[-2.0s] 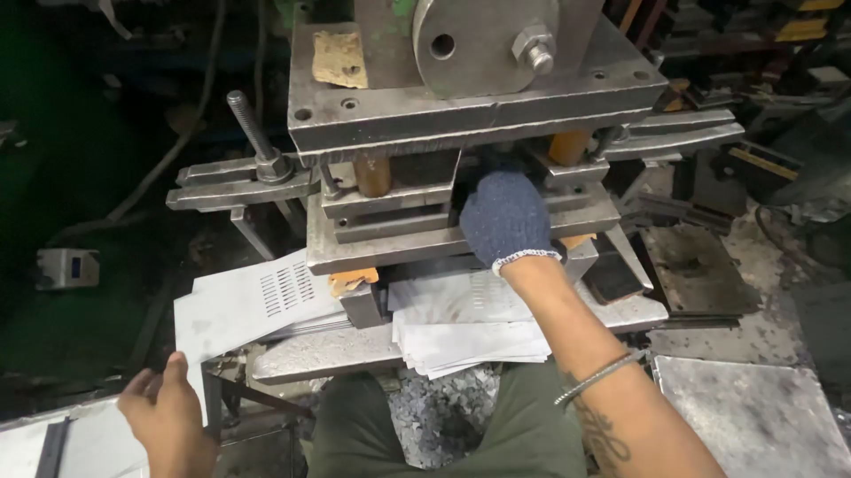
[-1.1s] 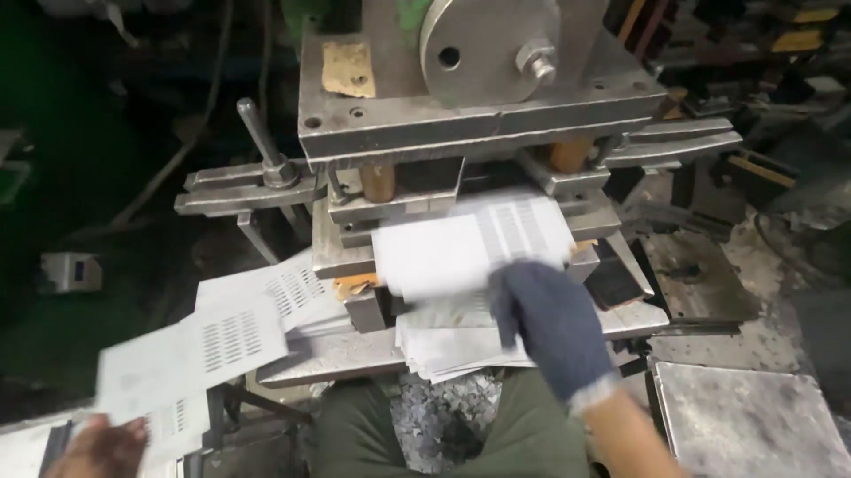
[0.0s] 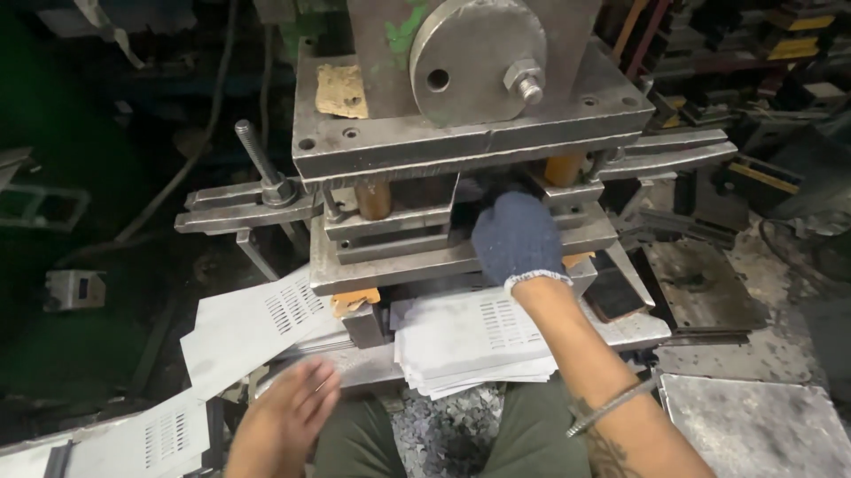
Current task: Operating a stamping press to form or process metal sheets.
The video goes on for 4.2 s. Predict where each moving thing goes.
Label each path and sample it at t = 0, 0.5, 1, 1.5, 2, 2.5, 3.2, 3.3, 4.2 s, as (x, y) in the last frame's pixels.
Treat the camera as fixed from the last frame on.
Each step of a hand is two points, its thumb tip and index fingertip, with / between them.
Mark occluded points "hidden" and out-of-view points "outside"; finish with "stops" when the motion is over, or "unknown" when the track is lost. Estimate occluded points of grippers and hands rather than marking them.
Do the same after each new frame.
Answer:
slotted metal sheet: (481, 203) (484, 195) (475, 203) (478, 329) (475, 330) (475, 330) (475, 330) (475, 330) hidden
slotted metal sheet: (258, 332) (258, 332) (253, 325) (231, 345) (479, 229) (486, 195) (484, 201) (482, 202) (463, 334)
slotted metal sheet: hidden hidden hidden hidden (267, 321) (267, 321) (225, 323) (217, 321) (507, 226)
left hand: (296, 367)/(316, 363) (150, 414)/(194, 409) (187, 376)/(200, 386) (166, 393)/(176, 393) (388, 248)/(413, 253) (185, 316)/(189, 312) (130, 342)/(135, 349) (96, 363)/(114, 349) (397, 232)/(418, 236)
right hand: (485, 212)/(492, 225) (480, 211)/(489, 219) (492, 221)/(492, 219) (521, 366)/(501, 370) (478, 254)/(481, 251) (483, 215)/(488, 223) (482, 205)/(485, 210) (494, 201)/(493, 218) (495, 287)/(484, 282)

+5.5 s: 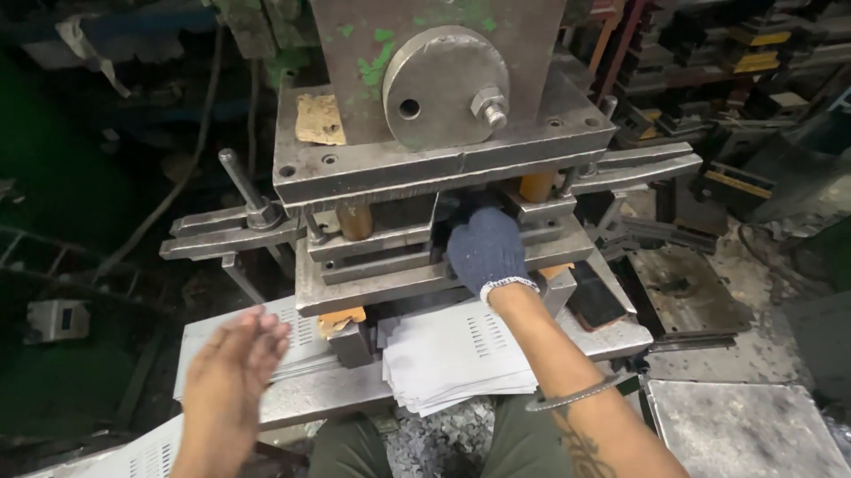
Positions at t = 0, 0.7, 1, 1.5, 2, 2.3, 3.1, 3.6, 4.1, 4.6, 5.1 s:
slotted metal sheet: (463, 215) (460, 221) (458, 216) (454, 224) (452, 230) (452, 229) (457, 219) (457, 223) (448, 231) (426, 244) (450, 349)
slotted metal sheet: (266, 343) (266, 343) (266, 343) (266, 343) (266, 343) (266, 343) (236, 360) (234, 363) (229, 368) (217, 382) (426, 285)
left hand: (250, 326)/(267, 317) (207, 376)/(191, 382) (209, 375)/(187, 374) (200, 381)/(187, 377) (202, 381)/(188, 377) (194, 383)/(176, 383) (163, 431)/(175, 431) (172, 439)/(181, 437) (168, 442)/(180, 440) (141, 472)/(148, 466) (325, 332)/(342, 327)
right hand: (463, 229)/(470, 237) (462, 228)/(470, 234) (463, 228)/(471, 238) (464, 235)/(472, 244) (460, 239)/(468, 253) (459, 237)/(467, 244) (456, 232)/(464, 244) (458, 237)/(467, 249) (458, 235)/(459, 230) (458, 255)/(456, 263) (486, 380)/(478, 387)

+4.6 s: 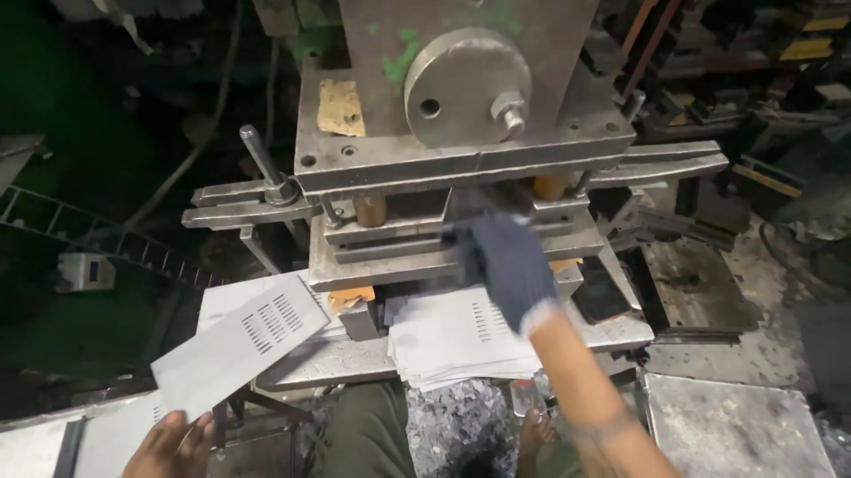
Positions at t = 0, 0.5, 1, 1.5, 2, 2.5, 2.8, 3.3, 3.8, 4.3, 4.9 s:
slotted metal sheet: (445, 236) (463, 338) (463, 338) (463, 338) (463, 338) hidden hidden hidden hidden hidden hidden
slotted metal sheet: (241, 347) (444, 277) (478, 205) (475, 207) (473, 221) (479, 290) (463, 337) (463, 337) (463, 337) (463, 337) hidden
slotted metal sheet: (233, 300) (233, 300) (233, 300) (233, 300) (234, 323) (255, 343) (454, 276) (478, 197) (474, 207) (470, 216) (470, 299)
slotted metal sheet: hidden hidden hidden hidden hidden hidden (267, 313) (267, 313) (267, 313) (275, 313) (241, 331)
left hand: (172, 422)/(178, 417) (345, 312)/(360, 307) (291, 298)/(315, 291) (203, 337)/(204, 338) (151, 350)/(162, 348) (156, 377)/(169, 390) (357, 299)/(375, 291) (348, 301)/(363, 296) (175, 357)/(189, 349) (212, 329)/(210, 331) (152, 372)/(167, 387)
right hand: (475, 247)/(472, 254) (494, 366)/(485, 371) (465, 228)/(475, 233) (471, 226)/(479, 235) (481, 225)/(487, 237) (512, 341)/(487, 350) (507, 367)/(499, 382) (475, 213)/(486, 223) (472, 223)/(483, 236) (475, 225)/(484, 235) (496, 351)/(488, 340)

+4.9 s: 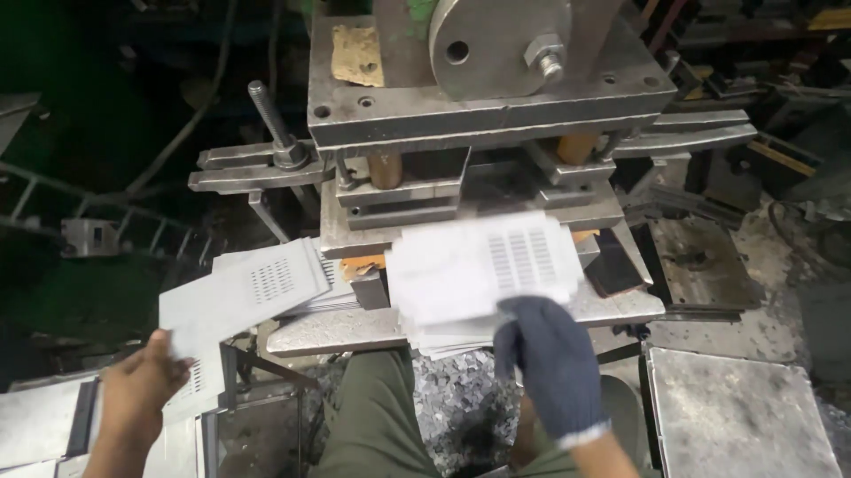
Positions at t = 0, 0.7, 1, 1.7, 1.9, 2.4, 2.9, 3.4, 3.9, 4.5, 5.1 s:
slotted metal sheet: (483, 268) (473, 309) (473, 309) (473, 309) (473, 309) (473, 309) hidden hidden hidden hidden hidden
slotted metal sheet: (245, 296) (424, 281) (477, 198) (493, 171) (493, 173) (487, 194) (497, 285) (472, 309) stops
slotted metal sheet: hidden (258, 299) (258, 299) (258, 299) (261, 297) (265, 313) (221, 332) (501, 239) (496, 171) (496, 174) (491, 186)
slotted metal sheet: hidden hidden hidden hidden hidden hidden (281, 279) (281, 279) (281, 279) (281, 279) (259, 296)
left hand: (156, 335)/(171, 350) (311, 299)/(326, 310) (392, 218)/(424, 219) (175, 374)/(213, 365) (180, 347)/(201, 349) (208, 374)/(210, 374) (154, 395)/(161, 398) (388, 268)/(409, 266) (305, 294)/(324, 286) (208, 309)/(211, 315) (176, 338)/(186, 343)
right hand: (506, 322)/(498, 310) (477, 366)/(468, 348) (496, 208)/(496, 202) (496, 187)/(501, 194) (494, 189)/(501, 200) (491, 199)/(495, 209) (531, 337)/(511, 334) (498, 318)/(489, 304) (489, 186)/(497, 197) (496, 186)/(501, 197) (500, 197)/(504, 199)

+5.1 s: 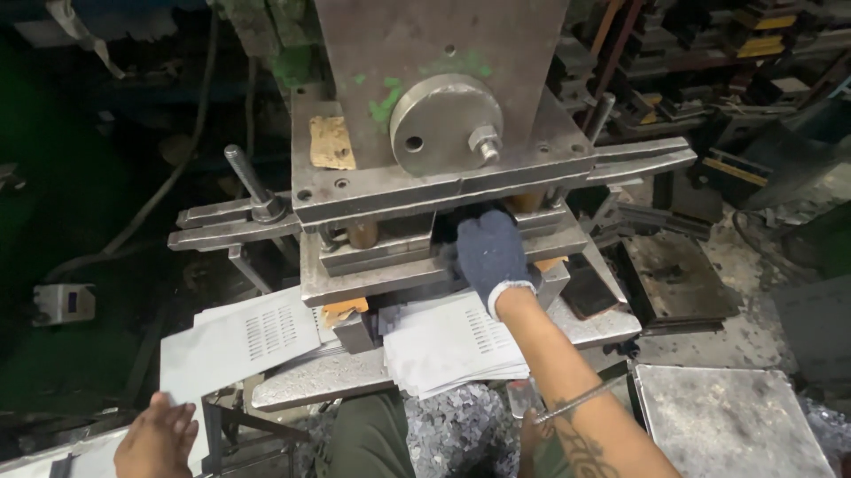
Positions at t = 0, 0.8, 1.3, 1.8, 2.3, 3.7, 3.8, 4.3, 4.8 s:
slotted metal sheet: (460, 222) (466, 327) (452, 336) (452, 336) (452, 336) (452, 336) (452, 336) hidden hidden
slotted metal sheet: (241, 347) (262, 307) (424, 316) (460, 213) (463, 207) (449, 214) (419, 241) (450, 337) (450, 337)
slotted metal sheet: hidden (258, 336) (258, 336) (258, 336) (258, 336) (222, 372) (208, 386) (344, 341) (463, 208)
left hand: (159, 396)/(169, 401) (205, 394)/(219, 384) (329, 374)/(345, 359) (351, 278)/(389, 275) (190, 385)/(187, 377) (150, 439)/(160, 441) (127, 454)/(146, 457) (243, 382)/(261, 382) (356, 297)/(380, 288)
right hand: (471, 231)/(475, 232) (501, 357)/(492, 361) (466, 405)/(452, 395) (458, 227)/(463, 235) (468, 222)/(475, 232) (462, 233)/(458, 229) (463, 248)/(457, 231) (498, 364)/(487, 373) (460, 235)/(465, 237)

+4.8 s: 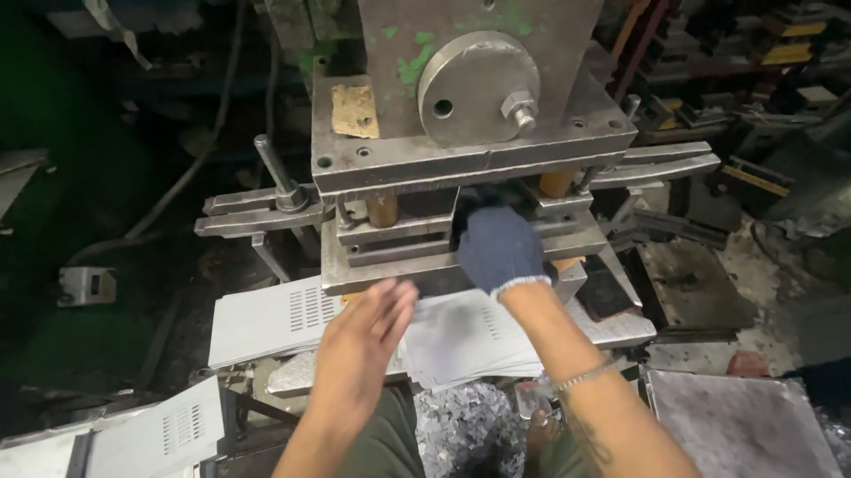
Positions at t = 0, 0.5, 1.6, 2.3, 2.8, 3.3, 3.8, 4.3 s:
slotted metal sheet: (476, 207) (476, 207) (467, 215) (466, 333) (466, 333) (466, 333) (466, 333) hidden
slotted metal sheet: (277, 320) (277, 320) (268, 320) (421, 307) (473, 202) (474, 206) (471, 224) (477, 306)
slotted metal sheet: hidden hidden hidden (271, 319) (271, 319) (271, 319) (283, 320) (252, 336)
left hand: (368, 292)/(391, 284) (175, 374)/(169, 370) (195, 363)/(198, 366) (307, 337)/(327, 338) (338, 308)/(362, 300) (173, 367)/(163, 371) (201, 350)/(211, 359) (174, 362)/(181, 373)
right hand: (471, 235)/(475, 237) (470, 230)/(480, 241) (477, 237)/(477, 233) (492, 364)/(485, 370) (464, 217)/(471, 227) (475, 220)/(480, 230) (489, 240)/(489, 239) (508, 348)/(490, 353)

